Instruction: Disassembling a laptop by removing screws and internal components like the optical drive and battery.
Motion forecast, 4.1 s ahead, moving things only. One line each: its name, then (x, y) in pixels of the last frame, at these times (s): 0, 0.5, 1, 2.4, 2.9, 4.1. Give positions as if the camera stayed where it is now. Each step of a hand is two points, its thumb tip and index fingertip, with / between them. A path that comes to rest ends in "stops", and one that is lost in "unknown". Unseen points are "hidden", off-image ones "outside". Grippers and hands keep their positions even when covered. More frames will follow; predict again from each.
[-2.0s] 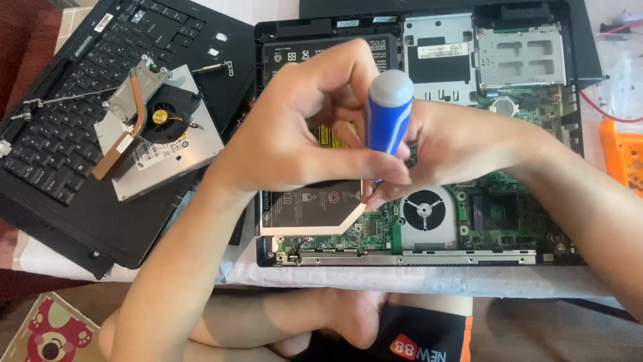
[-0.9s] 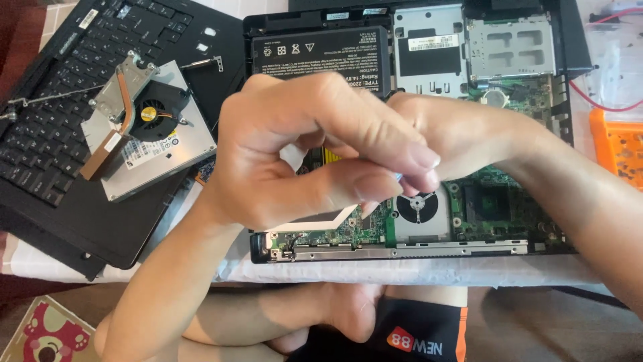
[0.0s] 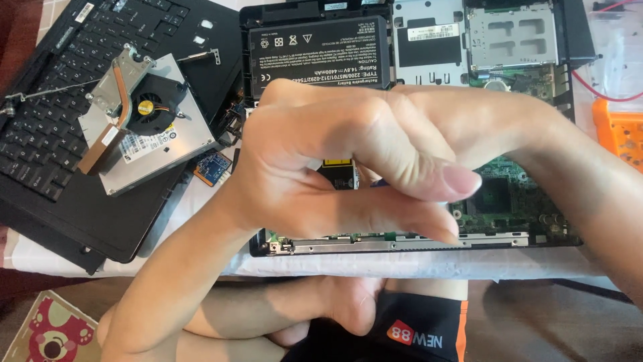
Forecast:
blue and grey screwdriver: (380, 184) (400, 190) (403, 178) hidden (397, 118) (393, 97)
left hand: (448, 227)/(436, 190) (460, 251)/(407, 180) (418, 184)/(420, 144) (408, 163)/(385, 107) (399, 126)/(400, 50) (357, 57)/(368, 17)
right hand: (408, 194)/(406, 184) (408, 179)/(413, 172) (399, 188)/(389, 173) (414, 158)/(389, 160) (408, 164)/(388, 145) (397, 108)/(372, 96)

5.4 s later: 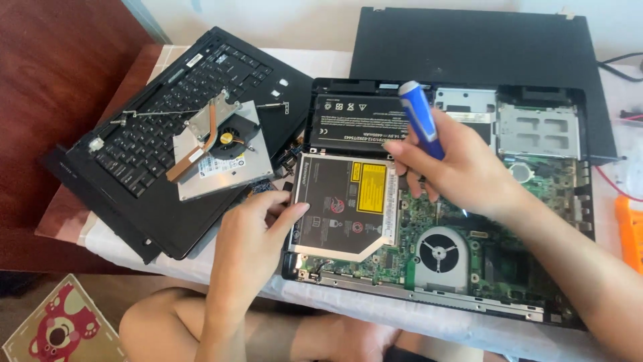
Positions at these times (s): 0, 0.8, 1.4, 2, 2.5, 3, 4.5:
blue and grey screwdriver: (432, 144) (473, 122) (474, 122) (468, 119) (454, 123) (470, 110) outside
optical drive with yellow label: (345, 206) (387, 199) (390, 233) (390, 237) (379, 235) (339, 202) (148, 169)
left hand: (300, 212)/(294, 206) (419, 318)/(360, 209) (383, 297)/(387, 271) (369, 254)/(369, 223) (354, 215)/(341, 182) (281, 170)/(282, 147) (414, 140)/(410, 96)
right hand: (393, 151)/(410, 152) (459, 88)/(448, 113) (460, 88)/(448, 112) (493, 81)/(447, 118) (476, 84)/(440, 114) (501, 68)/(454, 105) (614, 55)/(604, 46)

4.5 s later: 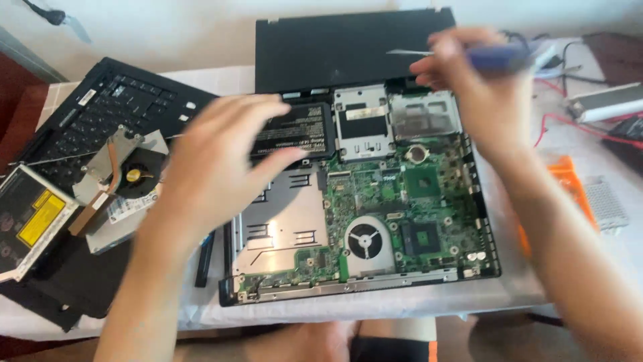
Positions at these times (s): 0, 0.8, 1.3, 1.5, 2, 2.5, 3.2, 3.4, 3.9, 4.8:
blue and grey screwdriver: (472, 57) (427, 103) (486, 76) (490, 73) (469, 83) (507, 74) (533, 79) (536, 75) (524, 80) (458, 114)
left hand: (298, 147)/(287, 107) (326, 166)/(318, 114) (325, 153)/(322, 142) (317, 142)/(314, 136) (377, 129)/(373, 99) (382, 139)/(384, 111) (377, 139)/(381, 116) (377, 139)/(380, 118) (389, 171)/(396, 155) (364, 124)/(374, 114)
right hand: (444, 49)/(440, 41) (403, 94)/(412, 83) (462, 60)/(451, 69) (460, 63)/(476, 51) (433, 86)/(450, 68) (472, 59)/(474, 82) (488, 71)/(496, 99) (494, 68)/(502, 102) (486, 77)/(494, 108) (429, 129)/(421, 112)

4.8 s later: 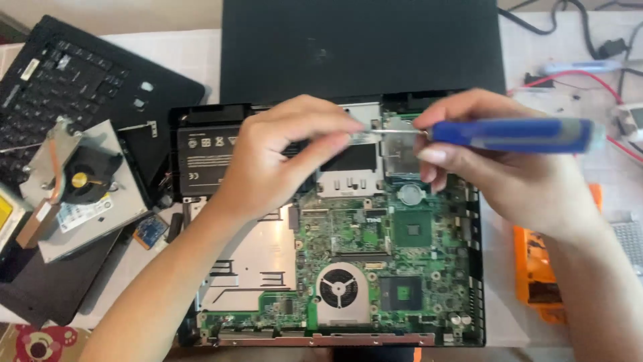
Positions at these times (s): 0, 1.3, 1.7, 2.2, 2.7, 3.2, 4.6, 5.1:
blue and grey screwdriver: (472, 134) (428, 144) (427, 136) (433, 137) (425, 140) (409, 159) (437, 148) (427, 138)
left hand: (346, 141)/(359, 130) (353, 182)/(380, 170) (351, 183)/(380, 170) (350, 180)/(378, 169) (353, 175)/(373, 169) (408, 159)/(440, 97) (440, 174)/(474, 126) (437, 164)/(473, 118)
right hand: (431, 151)/(424, 124) (402, 182)/(404, 168) (400, 174)/(400, 158) (401, 174)/(401, 159) (394, 179)/(395, 157) (392, 177)/(393, 167) (417, 179)/(420, 171) (404, 189)/(399, 169)

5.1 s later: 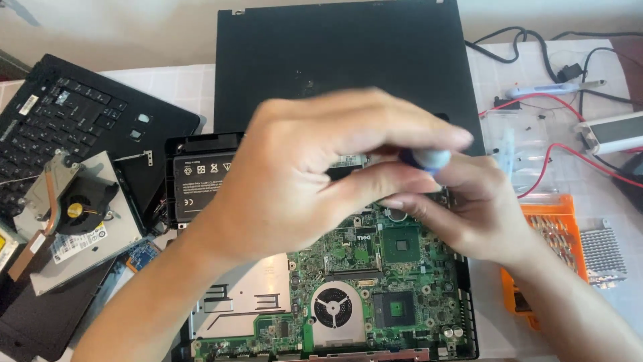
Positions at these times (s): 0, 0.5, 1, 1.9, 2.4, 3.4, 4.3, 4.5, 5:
blue and grey screwdriver: (417, 158) (410, 169) (390, 146) (404, 169) (393, 184) (402, 206) (397, 183) (389, 195) (383, 181)
left hand: (427, 183)/(458, 141) (453, 199)/(425, 139) (408, 187)/(419, 126) (442, 204)/(454, 147) (446, 250)/(468, 138) (439, 257)/(479, 152) (420, 222)/(430, 176) (410, 244)/(450, 180) (430, 210)/(392, 169)
right hand: (397, 206)/(392, 187) (401, 214)/(380, 179) (403, 197)/(393, 165) (405, 214)/(390, 198) (394, 216)/(378, 203) (396, 233)/(386, 216) (384, 211)/(379, 193) (400, 209)/(390, 193) (409, 213)/(389, 202)

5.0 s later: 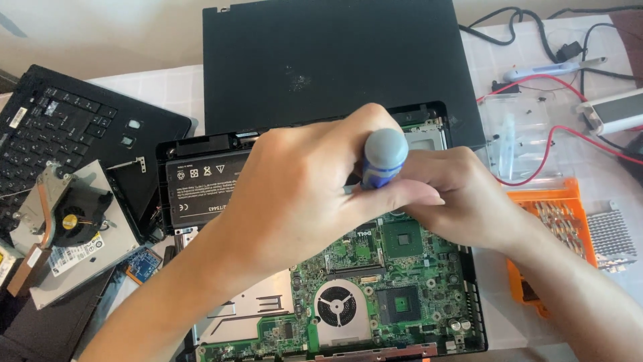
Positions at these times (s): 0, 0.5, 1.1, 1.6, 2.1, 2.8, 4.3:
blue and grey screwdriver: (380, 171) (375, 167) (368, 152) (365, 131) (300, 98) (266, 100) (240, 191)
left hand: (429, 195)/(387, 156) (425, 196)/(386, 158) (420, 184)/(385, 151) (416, 157)/(383, 129) (340, 63)/(328, 66) (302, 66)/(296, 72) (288, 202)/(263, 164)
right hand: (409, 203)/(387, 193) (405, 203)/(408, 201) (396, 194)/(386, 188) (377, 186)/(371, 187) (381, 198)/(380, 199) (367, 198)/(366, 186) (354, 218)/(344, 173)

